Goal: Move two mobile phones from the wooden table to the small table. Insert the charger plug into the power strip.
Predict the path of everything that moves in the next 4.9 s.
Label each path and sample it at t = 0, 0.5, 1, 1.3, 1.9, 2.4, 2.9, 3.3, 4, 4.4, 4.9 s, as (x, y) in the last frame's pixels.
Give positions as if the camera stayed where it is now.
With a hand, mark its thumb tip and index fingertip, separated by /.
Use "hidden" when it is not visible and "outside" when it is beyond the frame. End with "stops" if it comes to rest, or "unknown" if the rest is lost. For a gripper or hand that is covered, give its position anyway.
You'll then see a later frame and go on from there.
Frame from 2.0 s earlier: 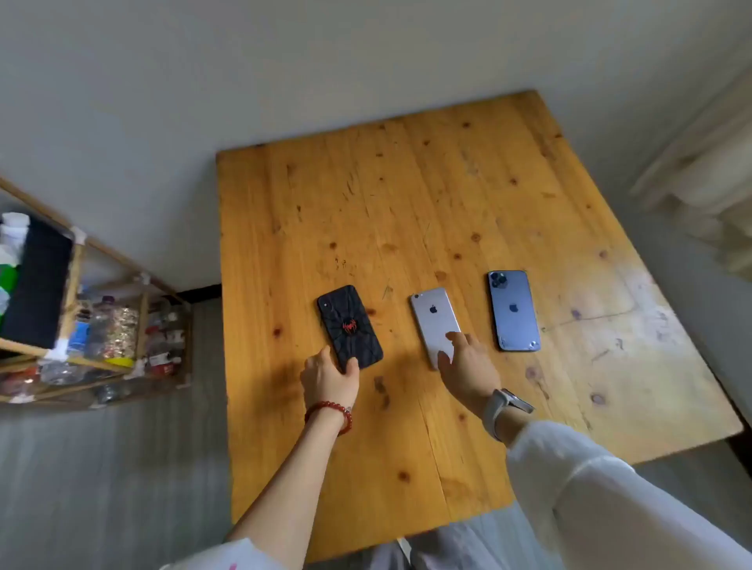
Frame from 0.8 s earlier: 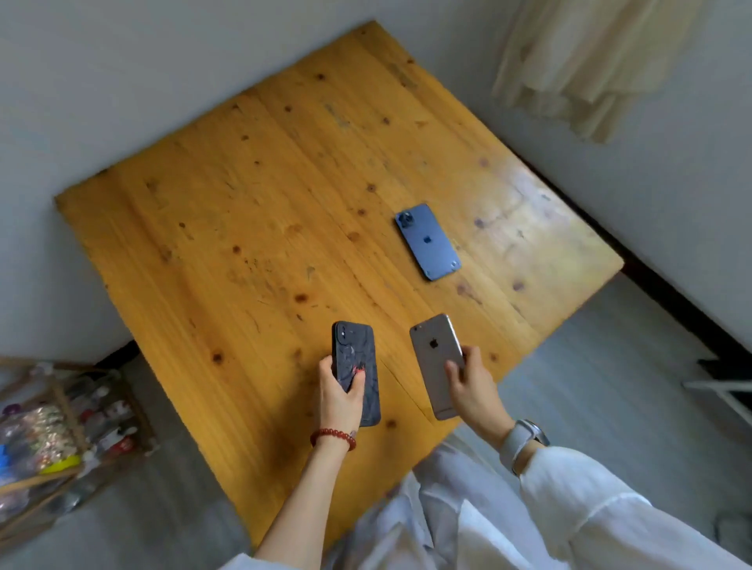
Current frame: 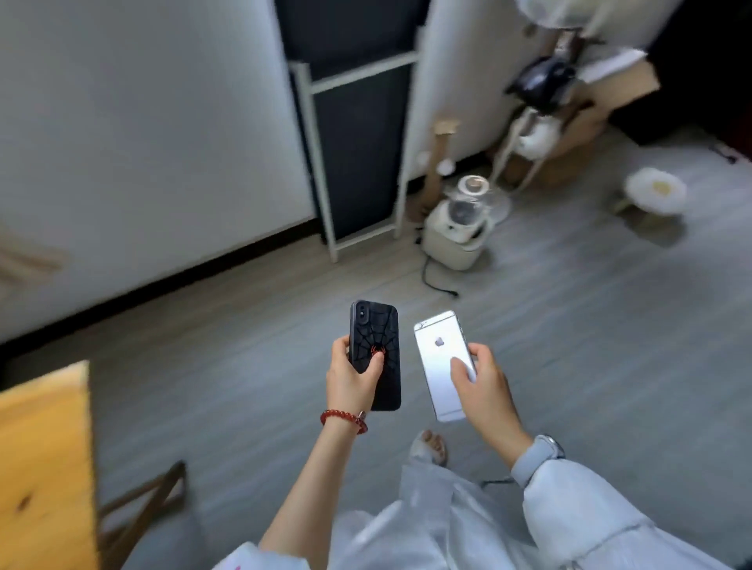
black phone with red spider emblem: (375, 355) (645, 243) outside outside outside outside outside outside stops
silver phone: (447, 365) (713, 293) outside outside outside outside outside outside stops
left hand: (379, 352)/(362, 339) (648, 243)/(638, 230) outside outside outside outside outside outside outside outside outside
right hand: (454, 359)/(458, 353) (721, 295)/(720, 295) outside outside outside outside outside outside outside outside outside

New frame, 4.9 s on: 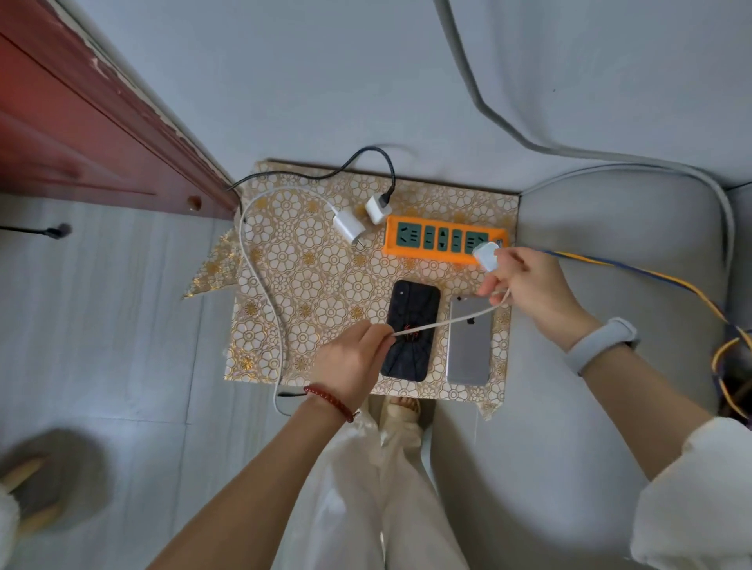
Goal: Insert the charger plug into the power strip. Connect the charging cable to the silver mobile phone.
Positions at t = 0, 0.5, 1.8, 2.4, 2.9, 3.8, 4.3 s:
white charger with white cable: (488, 255) (474, 239) (484, 236) (486, 239) (474, 244) (473, 240) (481, 241)
left hand: (388, 336)/(388, 336) (374, 302)/(374, 298) (356, 236)/(361, 242) (368, 219)/(374, 221) (355, 216)/(360, 220) (337, 360)/(343, 364) (334, 284)/(353, 283)
right hand: (500, 253)/(486, 258) (511, 240)/(490, 229) (503, 226)/(498, 215) (505, 232)/(498, 225) (485, 242)/(479, 221) (457, 362)/(452, 346) (399, 388)/(386, 400)

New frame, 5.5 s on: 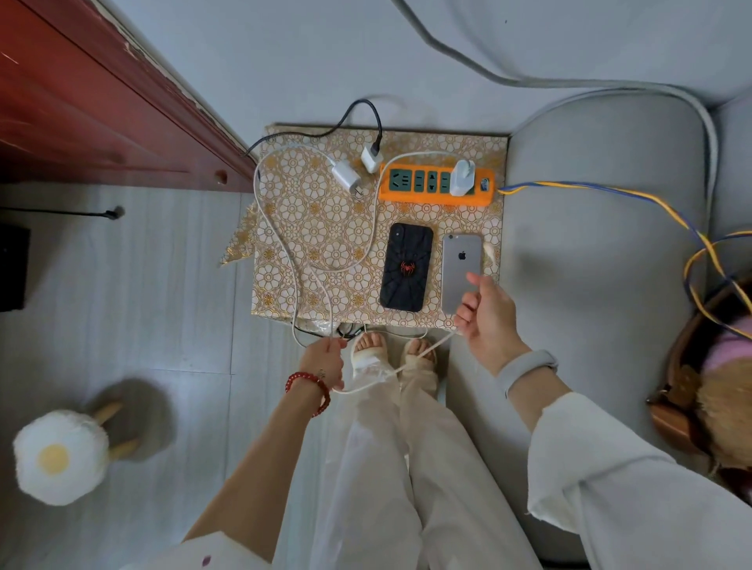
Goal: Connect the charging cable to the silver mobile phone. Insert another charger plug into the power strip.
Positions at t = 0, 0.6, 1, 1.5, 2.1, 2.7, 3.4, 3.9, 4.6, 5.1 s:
silver phone: (462, 273) (462, 273) (462, 275) (434, 253) (425, 238) (430, 232) (432, 232) (446, 239) (476, 272) (466, 267)
left hand: (333, 347)/(344, 348) (417, 289)/(425, 287) (452, 286)/(441, 269) (424, 256)/(428, 255) (416, 241)/(419, 236) (421, 233)/(425, 231) (423, 235)/(426, 230) (435, 246)/(437, 243) (459, 276)/(458, 267) (362, 216)/(330, 191)
right hand: (479, 281)/(467, 276) (488, 273)/(480, 271) (487, 277)/(478, 266) (487, 280)/(466, 290) (450, 288)/(443, 304) (454, 279)/(444, 293) (460, 278)/(451, 292) (462, 292)/(450, 310) (503, 295)/(493, 288) (459, 256)/(452, 247)

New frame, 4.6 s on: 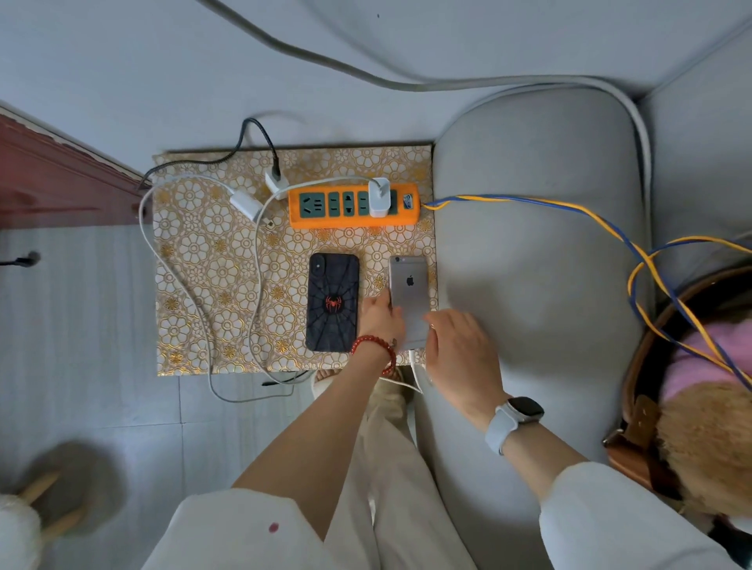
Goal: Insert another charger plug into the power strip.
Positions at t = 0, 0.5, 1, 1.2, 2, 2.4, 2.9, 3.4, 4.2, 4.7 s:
white charger with white cable: (246, 205) (246, 205) (246, 205) (246, 205) (248, 209) (191, 286) (282, 204) (345, 189) (345, 195) (344, 199)
left hand: (393, 307)/(393, 294) (270, 251)/(230, 226) (330, 361)/(343, 364) (315, 335)/(324, 335) (168, 204)/(185, 197) (130, 226)/(150, 213) (179, 233)/(183, 235) (202, 203)/(211, 209) (211, 197)/(220, 202) (237, 277)/(241, 275)
right hand: (437, 329)/(427, 320) (377, 293)/(370, 281) (312, 293)/(336, 303) (384, 306)/(388, 310) (250, 224)/(246, 169) (215, 284)/(207, 251) (265, 228)/(276, 182) (345, 212)/(343, 170) (335, 215)/(347, 178) (346, 217)/(347, 179)

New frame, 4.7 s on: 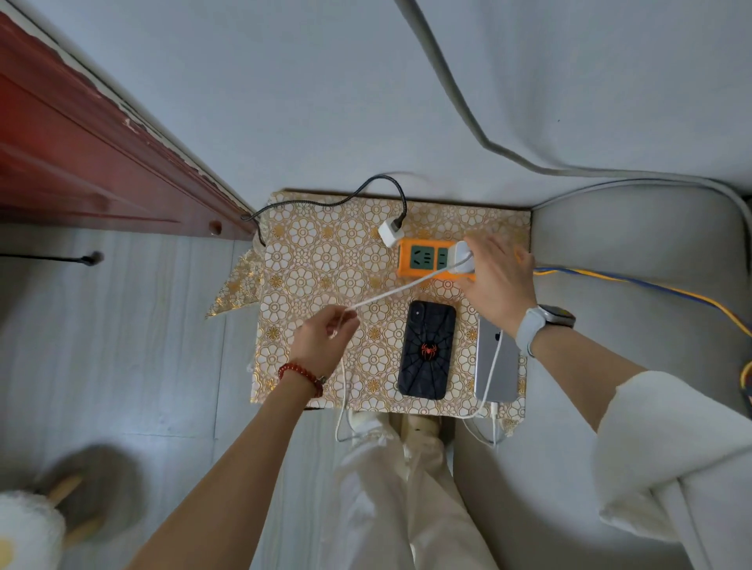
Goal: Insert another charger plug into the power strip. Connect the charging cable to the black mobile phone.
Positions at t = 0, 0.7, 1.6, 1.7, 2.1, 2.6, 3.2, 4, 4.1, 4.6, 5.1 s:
white charger with white cable: (461, 257) (470, 270) (483, 282) (494, 299) (485, 290) (471, 279) (471, 284) (476, 294) (475, 291) (473, 286) (472, 282)
left hand: (355, 319)/(356, 317) (332, 319)/(349, 315) (352, 378)/(377, 395) (334, 370)/(361, 386) (323, 390)/(340, 406) (309, 456)/(271, 427) (286, 478)/(302, 466) (399, 481)/(401, 481) (337, 462)/(353, 463) (405, 477)/(416, 461) (422, 488)/(416, 435)
right hand: (461, 274)/(465, 239) (411, 455)/(398, 470) (439, 471)/(410, 446) (440, 495)/(411, 468) (415, 479)/(421, 501) (453, 464)/(446, 472) (502, 453)/(493, 464) (459, 475)/(458, 487) (474, 469)/(473, 479) (444, 479)/(442, 495) (450, 471)/(448, 480)

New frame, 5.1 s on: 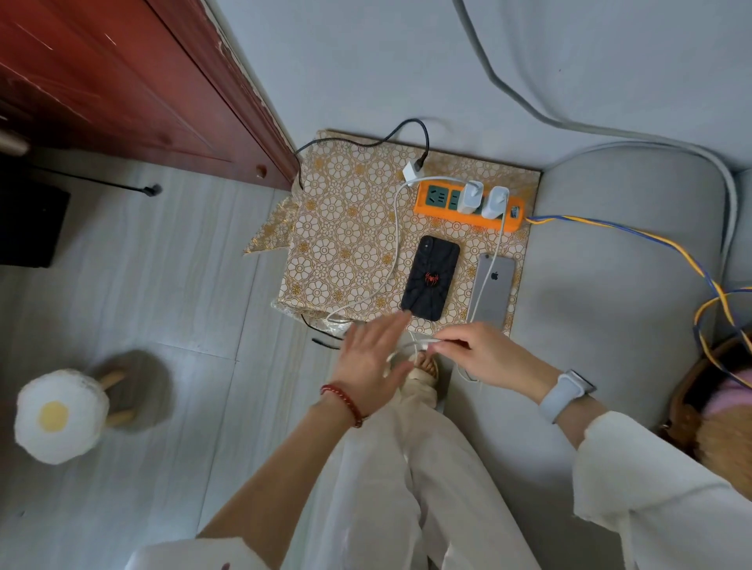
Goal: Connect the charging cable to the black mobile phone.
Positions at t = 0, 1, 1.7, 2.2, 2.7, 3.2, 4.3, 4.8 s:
black phone with red spider emblem: (430, 277) (430, 277) (434, 274) (422, 284) (396, 263) (399, 262) (426, 288) (452, 285)
left hand: (407, 358)/(409, 321) (336, 357)/(347, 358) (409, 290)/(415, 279) (411, 293)/(412, 292) (383, 274)/(388, 273) (387, 274)/(395, 274) (412, 299)/(413, 291) (434, 295)/(433, 288)
right hand: (431, 343)/(429, 354) (557, 244)/(540, 245) (450, 291)/(441, 294) (453, 294)/(443, 296) (419, 315)/(413, 322) (417, 312)/(414, 320) (440, 330)/(434, 339) (495, 323)/(490, 311)

